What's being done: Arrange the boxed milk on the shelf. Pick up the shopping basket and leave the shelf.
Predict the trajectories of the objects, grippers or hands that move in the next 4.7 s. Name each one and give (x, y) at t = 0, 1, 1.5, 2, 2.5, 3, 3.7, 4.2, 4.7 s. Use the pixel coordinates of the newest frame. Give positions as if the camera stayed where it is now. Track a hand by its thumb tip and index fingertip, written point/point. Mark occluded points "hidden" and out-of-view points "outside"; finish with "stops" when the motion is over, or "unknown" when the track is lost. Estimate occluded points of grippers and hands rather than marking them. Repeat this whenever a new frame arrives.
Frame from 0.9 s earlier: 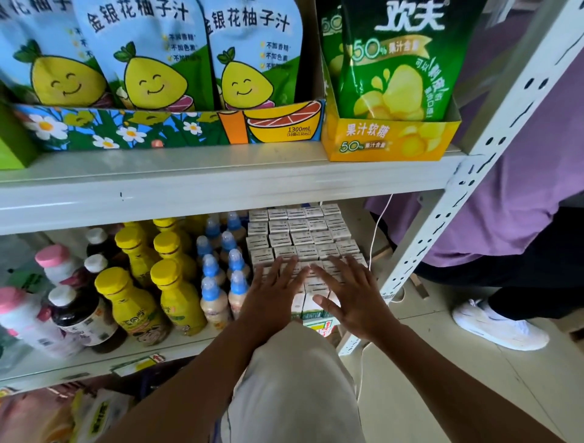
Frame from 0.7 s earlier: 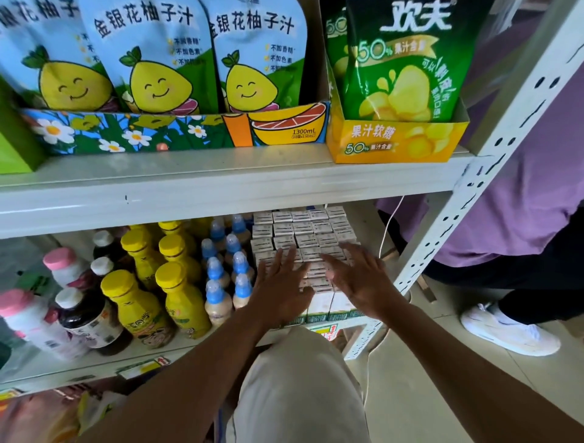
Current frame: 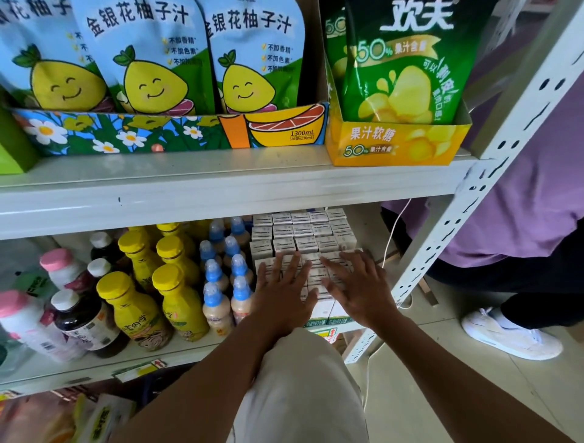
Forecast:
left hand: (315, 287)/(308, 256) (309, 263)/(299, 236) (310, 258)/(299, 230) (310, 251)/(300, 228) (305, 247)/(297, 233) (305, 235)/(301, 216) (283, 241)/(282, 223) (45, 408)/(58, 418) outside
right hand: (325, 281)/(326, 262) (317, 263)/(317, 237) (315, 243)/(312, 225) (313, 245)/(309, 227) (313, 242)/(310, 225) (308, 232)/(306, 219) (309, 234)/(310, 208) unknown

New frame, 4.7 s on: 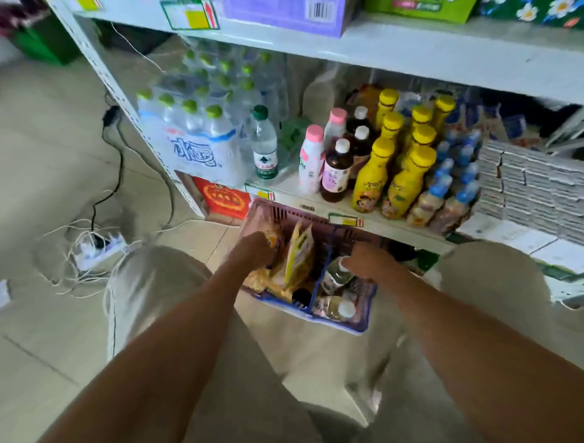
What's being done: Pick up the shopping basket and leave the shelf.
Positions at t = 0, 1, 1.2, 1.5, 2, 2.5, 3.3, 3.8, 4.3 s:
pink shopping basket with blue handles, filled with groceries: (306, 269) (314, 283) (309, 288) (277, 285) (104, 288) outside outside outside (29, 14)
left hand: (265, 250)/(262, 252) (255, 233)/(244, 219) (250, 230)/(242, 227) (191, 245)/(187, 245) outside unknown
right hand: (341, 260)/(351, 258) (362, 283)/(381, 289) (365, 300)/(375, 303) (341, 273)/(347, 274) (134, 152)/(128, 147) outside outside outside outside

